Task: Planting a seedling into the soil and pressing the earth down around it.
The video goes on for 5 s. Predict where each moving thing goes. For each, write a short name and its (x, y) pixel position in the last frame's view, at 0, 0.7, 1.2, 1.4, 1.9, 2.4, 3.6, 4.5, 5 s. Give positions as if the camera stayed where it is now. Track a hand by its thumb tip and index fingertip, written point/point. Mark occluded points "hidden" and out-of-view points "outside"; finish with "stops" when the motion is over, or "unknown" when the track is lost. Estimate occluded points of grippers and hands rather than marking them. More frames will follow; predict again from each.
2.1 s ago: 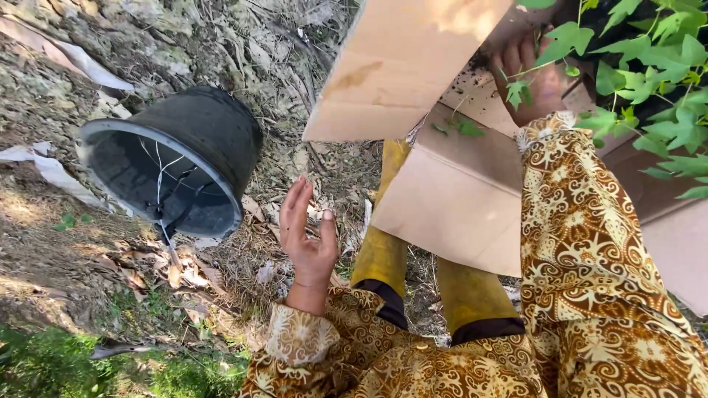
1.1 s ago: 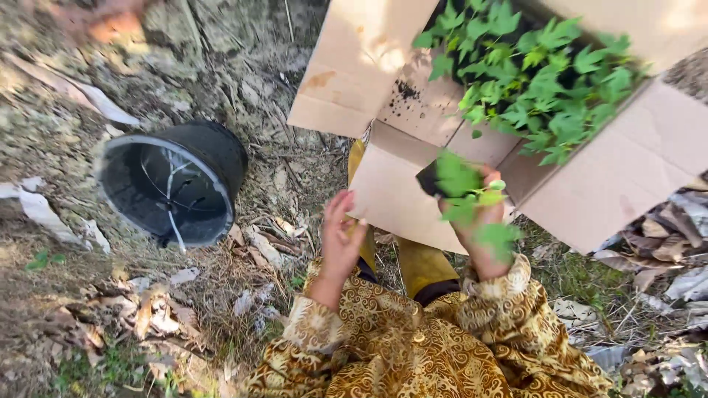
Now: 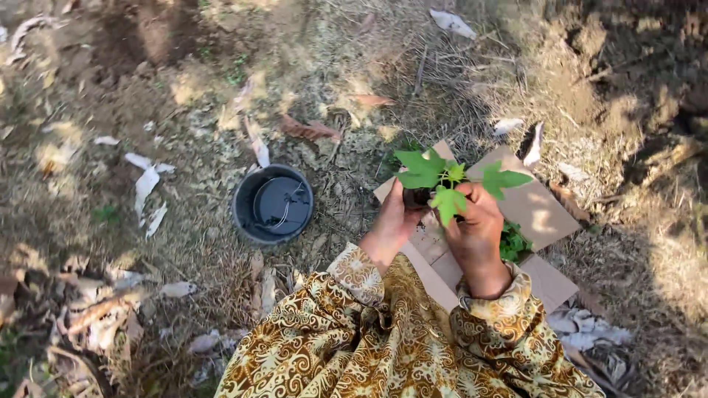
papaya seedling in a black plastic bag: (420, 193) (357, 255) (220, 225) (166, 219) (89, 211) (101, 189) (92, 118) (209, 179) (239, 182)
left hand: (400, 172)/(420, 171) (327, 235)/(345, 222) (184, 227)/(213, 211) (127, 222)/(161, 206) (54, 221)/(84, 201) (67, 198)/(91, 181) (71, 108)/(101, 111) (202, 166)/(213, 174) (232, 171)/(241, 176)
right hand: (441, 205)/(441, 192) (371, 290)/(370, 278) (244, 251)/(226, 232) (183, 234)/(172, 237) (141, 176)/(129, 176) (80, 154)/(88, 157) (102, 131)/(102, 132) (243, 213)/(254, 208) (299, 228)/(301, 228)

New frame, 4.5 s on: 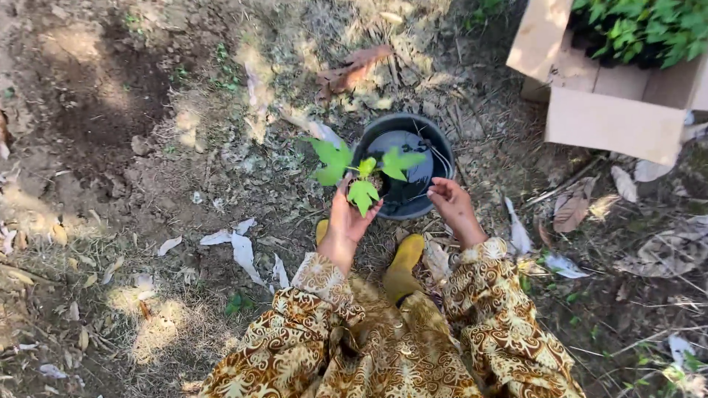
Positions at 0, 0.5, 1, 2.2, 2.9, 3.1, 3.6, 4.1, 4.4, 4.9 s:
papaya seedling in a black plastic bag: (365, 185) (358, 173) (363, 156) (358, 144) (357, 144) (357, 143) (350, 150) (331, 140) stops
left hand: (346, 176)/(362, 176) (342, 167)/(354, 166) (349, 149)/(359, 145) (349, 137)/(361, 134) (344, 137)/(355, 133) (343, 136)/(354, 132) (337, 135)/(355, 132) (322, 128)/(337, 120) stops
right hand: (430, 193)/(433, 178) (446, 173)/(446, 172) (421, 152)/(421, 152) (412, 159)/(411, 157) (367, 140)/(359, 143) (362, 144)/(355, 143) (342, 166)/(355, 131) (317, 147)/(322, 123) (313, 153)/(319, 124) (318, 148)/(323, 129)

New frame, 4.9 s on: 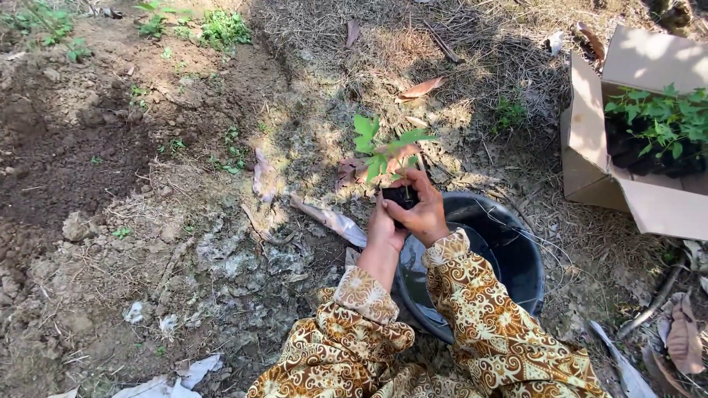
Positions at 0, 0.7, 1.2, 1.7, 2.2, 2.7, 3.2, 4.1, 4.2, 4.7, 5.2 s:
papaya seedling in a black plastic bag: (398, 201) (397, 186) (397, 197) (394, 186) (400, 195) (404, 204) (420, 197) (525, 234) (537, 228) (521, 239) (518, 230)
left hand: (385, 186)/(401, 181) (380, 184)/(398, 172) (385, 191)/(400, 180) (366, 185)/(389, 169) (381, 188)/(399, 175) (391, 190)/(405, 179) (396, 192)/(413, 181) (497, 215)/(519, 218) (502, 211)/(528, 217) (494, 219)/(516, 219) (487, 215)/(512, 211)
right hand: (385, 203)/(400, 171) (383, 215)/(405, 134) (380, 201)/(394, 155) (381, 194)/(416, 126) (381, 202)/(404, 144) (393, 198)/(407, 154) (410, 211)/(456, 142) (511, 226)/(554, 193) (516, 228)/(584, 187) (508, 232)/(557, 199) (507, 225)/(558, 197)

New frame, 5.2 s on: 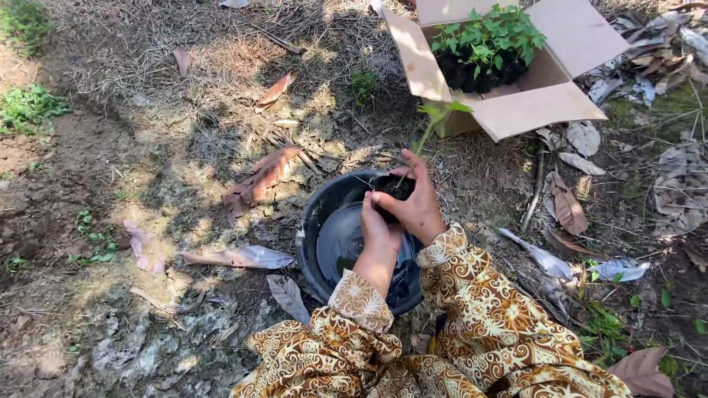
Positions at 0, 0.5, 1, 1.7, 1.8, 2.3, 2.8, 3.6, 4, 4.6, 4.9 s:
right hand: (377, 195)/(406, 150) (377, 200)/(389, 157) (384, 184)/(396, 150) (376, 211)/(385, 153) (377, 208)/(384, 154) (373, 189)/(396, 141) (375, 225)/(393, 139) (391, 185)/(418, 134) (378, 211)/(406, 133) (372, 199)/(386, 154) (376, 196)/(389, 154)

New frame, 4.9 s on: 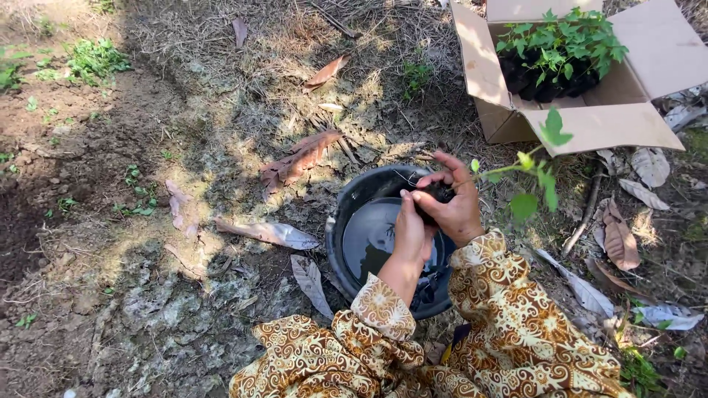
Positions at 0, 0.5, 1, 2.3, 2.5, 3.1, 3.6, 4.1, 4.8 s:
left hand: (402, 191)/(426, 184) (398, 184)/(422, 177) (407, 185)/(433, 180) (413, 189)/(431, 184) (415, 191)/(429, 184) (404, 187)/(432, 174) (415, 184)/(443, 179) (416, 186)/(437, 182) (396, 188)/(421, 180)
right hand: (414, 195)/(434, 153) (416, 208)/(459, 137) (402, 214)/(433, 158) (414, 208)/(452, 149) (415, 207)/(429, 184) (428, 201)/(476, 140) (428, 226)/(457, 160) (416, 211)/(440, 167) (432, 222)/(455, 171)

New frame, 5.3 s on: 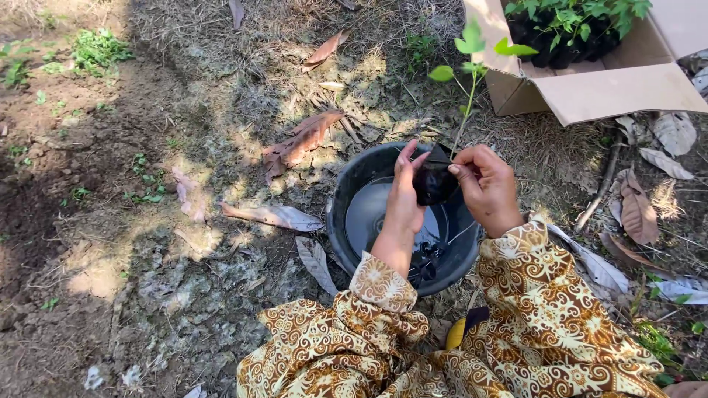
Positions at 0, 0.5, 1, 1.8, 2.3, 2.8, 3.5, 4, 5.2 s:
papaya seedling in a black plastic bag: (436, 177) (437, 163) (436, 161) (449, 155) (440, 154) (447, 152) (442, 149) (429, 145) (450, 168)
left hand: (405, 161)/(415, 145) (441, 169)/(439, 165) (438, 165)/(437, 166) (439, 167)/(438, 167) (417, 162)/(416, 161) (448, 176)/(443, 165) (434, 169)/(428, 172) (403, 162)/(403, 164) (439, 173)/(421, 132)
right hand: (451, 169)/(456, 167) (449, 168)/(449, 158) (446, 170)/(445, 161) (477, 152)/(477, 149) (464, 169)/(464, 151) (459, 168)/(460, 162) (462, 166)/(466, 163) (463, 166)/(469, 164) (484, 145)/(466, 139)

